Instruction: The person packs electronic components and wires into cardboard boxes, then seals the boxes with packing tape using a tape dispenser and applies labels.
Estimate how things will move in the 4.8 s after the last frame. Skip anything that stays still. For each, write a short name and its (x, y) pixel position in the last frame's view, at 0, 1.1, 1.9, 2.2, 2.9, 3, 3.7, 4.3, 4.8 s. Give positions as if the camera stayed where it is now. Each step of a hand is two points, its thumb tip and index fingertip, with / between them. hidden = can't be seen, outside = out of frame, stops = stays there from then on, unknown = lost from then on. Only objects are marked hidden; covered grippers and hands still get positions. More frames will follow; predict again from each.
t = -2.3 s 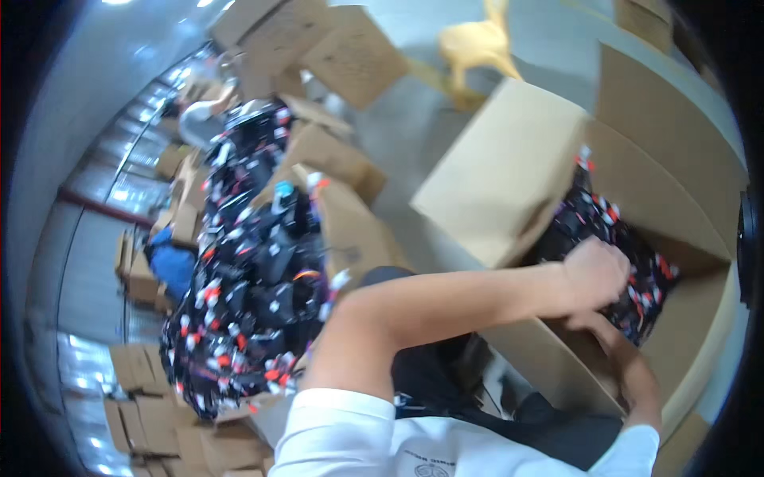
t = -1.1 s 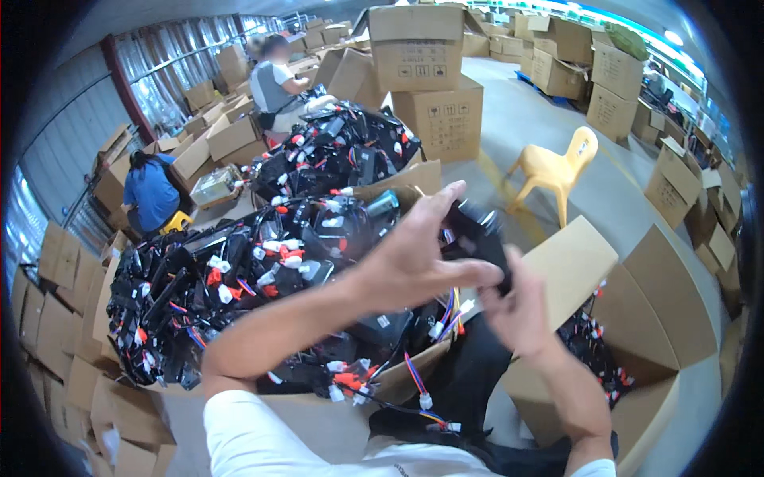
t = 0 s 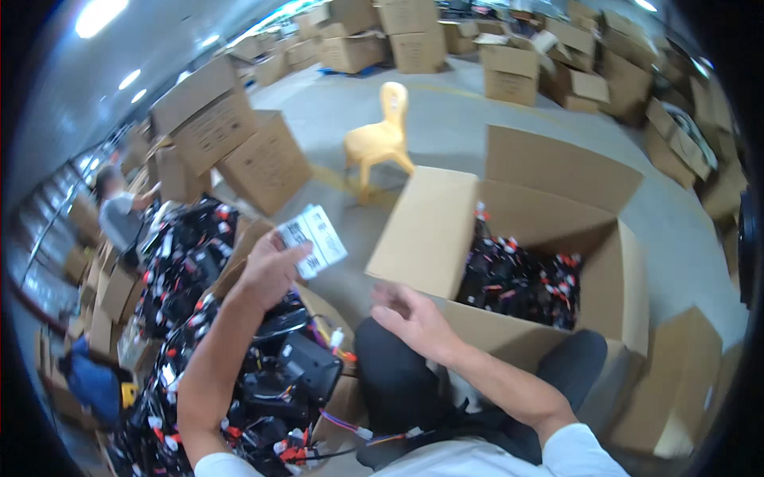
white printed labels: (312, 242) (570, 299) outside outside outside outside outside outside outside
label roll with unrolled strip: hidden hidden outside outside (500, 474) outside outside outside outside
orange tape dispenser: hidden hidden (532, 461) (532, 461) (532, 461) (532, 461) (532, 461) (533, 473) outside
black marker pen: hidden hidden (505, 475) (505, 475) outside outside outside outside hidden
left hand: (310, 246)/(315, 230) (573, 307)/(575, 284) (545, 328)/(545, 326) (552, 345)/(549, 340) (534, 341)/(531, 331) (528, 342)/(524, 333) (533, 358)/(532, 347) (509, 374)/(510, 364) (484, 423)/(492, 417)
right hand: (380, 308)/(377, 299) (601, 331)/(600, 325) outside outside outside outside outside (515, 470)/(513, 470) (528, 453)/(517, 457)

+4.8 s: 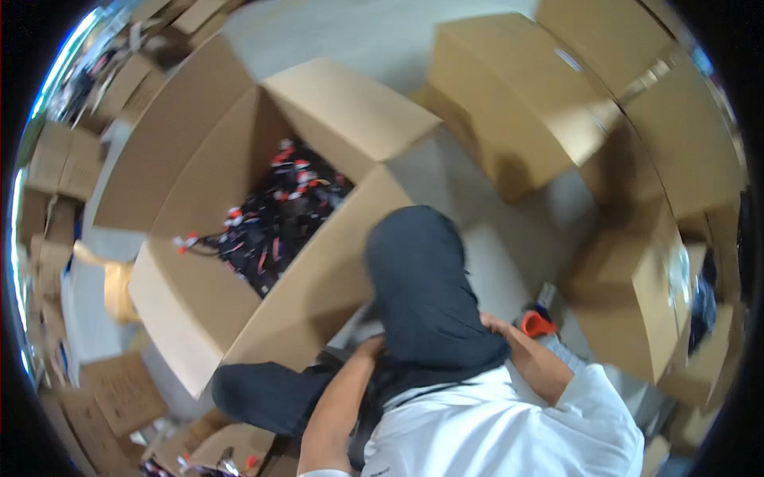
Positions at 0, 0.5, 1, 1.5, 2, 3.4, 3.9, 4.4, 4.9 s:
open cardboard packing box: (269, 215) (269, 215) (269, 215) (264, 232) (274, 238) (326, 262) (313, 276) stops
black wired display unit: hidden hidden hidden hidden (249, 462) (249, 462) outside outside outside
left hand: (385, 345)/(385, 332) (445, 386)/(450, 382) (408, 350)/(400, 350) (213, 317)/(200, 317) (261, 339)/(259, 336) (449, 382)/(445, 383) outside unknown
right hand: (454, 302)/(453, 311) (461, 288)/(466, 292) (440, 296)/(446, 293) (364, 152)/(377, 148) (375, 152)/(386, 150) (458, 217)/(471, 216) (381, 437)/(354, 426) outside outside

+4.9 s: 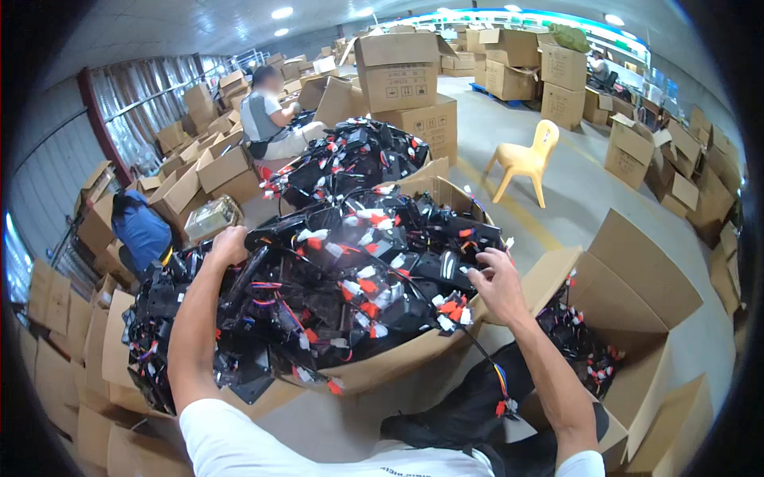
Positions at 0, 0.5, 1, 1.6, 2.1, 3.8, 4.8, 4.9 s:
black wired display unit: (270, 235) (476, 229) (618, 289) (639, 364) (579, 422) (651, 336) (549, 367) (540, 365)
black wired display unit: hidden hidden (295, 181) (633, 351) (587, 416) (654, 327) (551, 364) (542, 362)
left hand: (242, 253)/(242, 240) (420, 246)/(437, 207) (287, 178)/(280, 170) (594, 376)/(588, 337) (561, 407)/(562, 383) (607, 288)/(615, 261) (562, 299)/(562, 280) (563, 300)/(563, 281)
right hand: (472, 274)/(481, 257) (499, 214)/(484, 212) (645, 294)/(644, 285) (594, 414)/(629, 376) (568, 420)/(586, 409) (669, 327)/(668, 321) (557, 367)/(561, 369) (552, 361)/(549, 371)

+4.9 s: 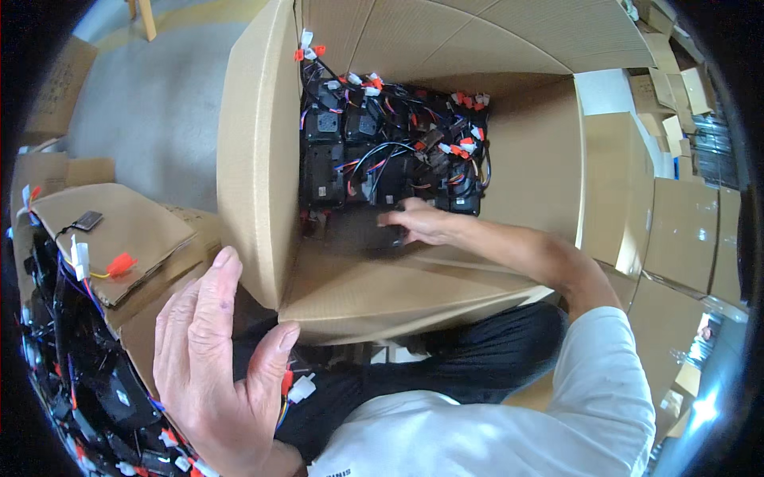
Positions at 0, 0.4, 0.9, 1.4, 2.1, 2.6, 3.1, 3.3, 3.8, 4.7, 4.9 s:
black wired display unit: (364, 233) (343, 234) hidden hidden hidden hidden hidden hidden hidden hidden hidden
black wired display unit: (364, 224) (342, 228) hidden hidden hidden hidden hidden hidden hidden hidden hidden
black wired display unit: hidden hidden hidden hidden outside outside outside outside outside hidden (707, 372)
black wired display unit: hidden hidden hidden hidden hidden outside (174, 454) (176, 448) hidden hidden (694, 383)
left hand: (289, 319)/(225, 249) (316, 344)/(254, 278) outside unknown
right hand: (379, 221)/(386, 219) (347, 231)/(361, 211) (311, 210)/(305, 188) outside outside outside (207, 475)/(117, 412) (203, 469)/(120, 404) unknown

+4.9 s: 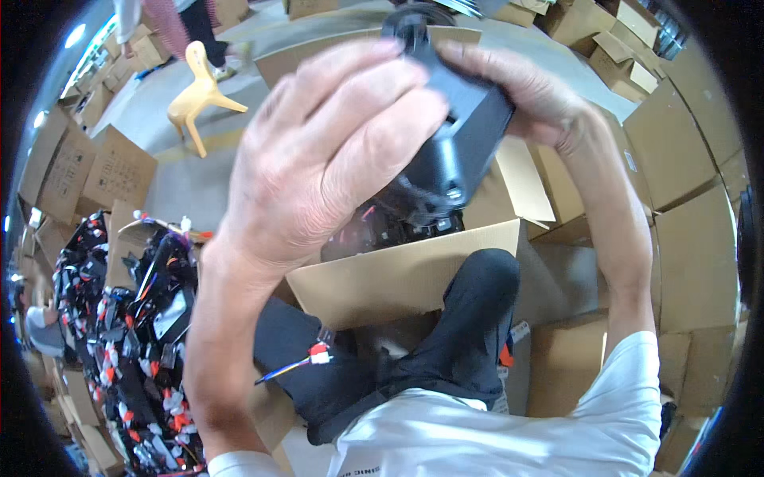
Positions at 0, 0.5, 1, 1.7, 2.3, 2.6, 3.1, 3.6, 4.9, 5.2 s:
black wired display unit: (448, 137) (453, 182) (394, 248) hidden hidden hidden hidden hidden hidden hidden
black wired display unit: (436, 157) (464, 194) (400, 258) hidden hidden hidden hidden hidden hidden hidden
black wired display unit: hidden hidden hidden hidden (161, 475) (134, 444) (203, 372) (281, 279) (386, 274) (366, 240)
black wired display unit: hidden hidden hidden hidden hidden hidden hidden (153, 284) (396, 291) (394, 244)
left hand: (366, 145)/(417, 83) (280, 203)/(273, 179) (284, 208)/(272, 185) (285, 215)/(275, 206) outside outside (236, 433)/(215, 426) (171, 297)/(137, 296) (389, 296)/(363, 269) (389, 268)/(351, 228)
right hand: (440, 46)/(416, 67) (439, 143)/(439, 160) (400, 236)/(400, 240) (407, 245)/(407, 224) (365, 199)/(364, 191) (279, 265)/(268, 250) (205, 377)/(198, 358) (326, 252)/(326, 234) (406, 239)/(397, 247) (429, 184)/(407, 186)

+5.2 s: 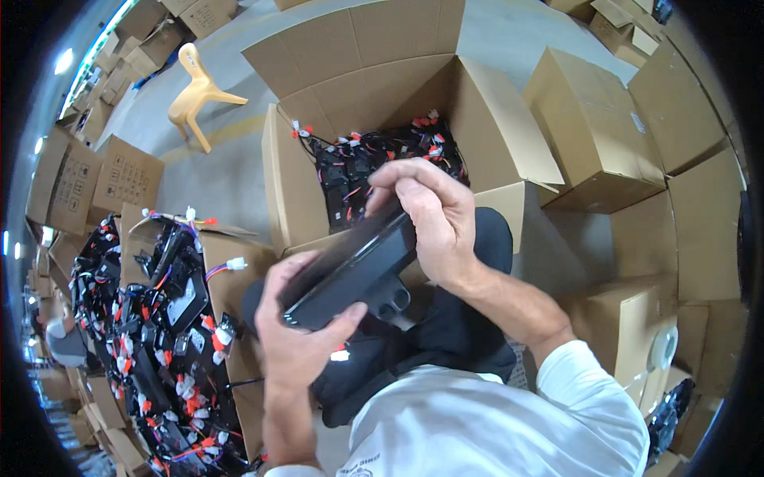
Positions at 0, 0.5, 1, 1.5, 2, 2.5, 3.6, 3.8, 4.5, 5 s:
black wired display unit: (344, 253) (411, 35) (372, 131) (375, 151) (349, 134) (349, 134) hidden hidden hidden hidden
black wired display unit: (358, 274) (381, 14) (449, 197) (446, 207) (447, 203) (447, 203) hidden hidden hidden hidden
black wired display unit: hidden hidden hidden hidden hidden hidden (119, 397) (132, 376) (74, 317) (252, 215)
left hand: (357, 301)/(307, 251) (329, 65)/outside (311, 159)/(304, 129) (308, 177)/(301, 143) (317, 184)/(306, 150) (310, 182)/(303, 157) (126, 413)/(115, 405) (143, 400)/(136, 392) (77, 375)/(62, 365) (147, 421)/(145, 429)
right hand: (403, 183)/(373, 188) outside (453, 192)/(455, 192) (456, 200)/(457, 197) (448, 187)/(445, 178) (322, 187)/(315, 181) (274, 284)/(259, 285) (294, 280)/(280, 281) (74, 266)/(85, 279) (250, 186)/(251, 173)

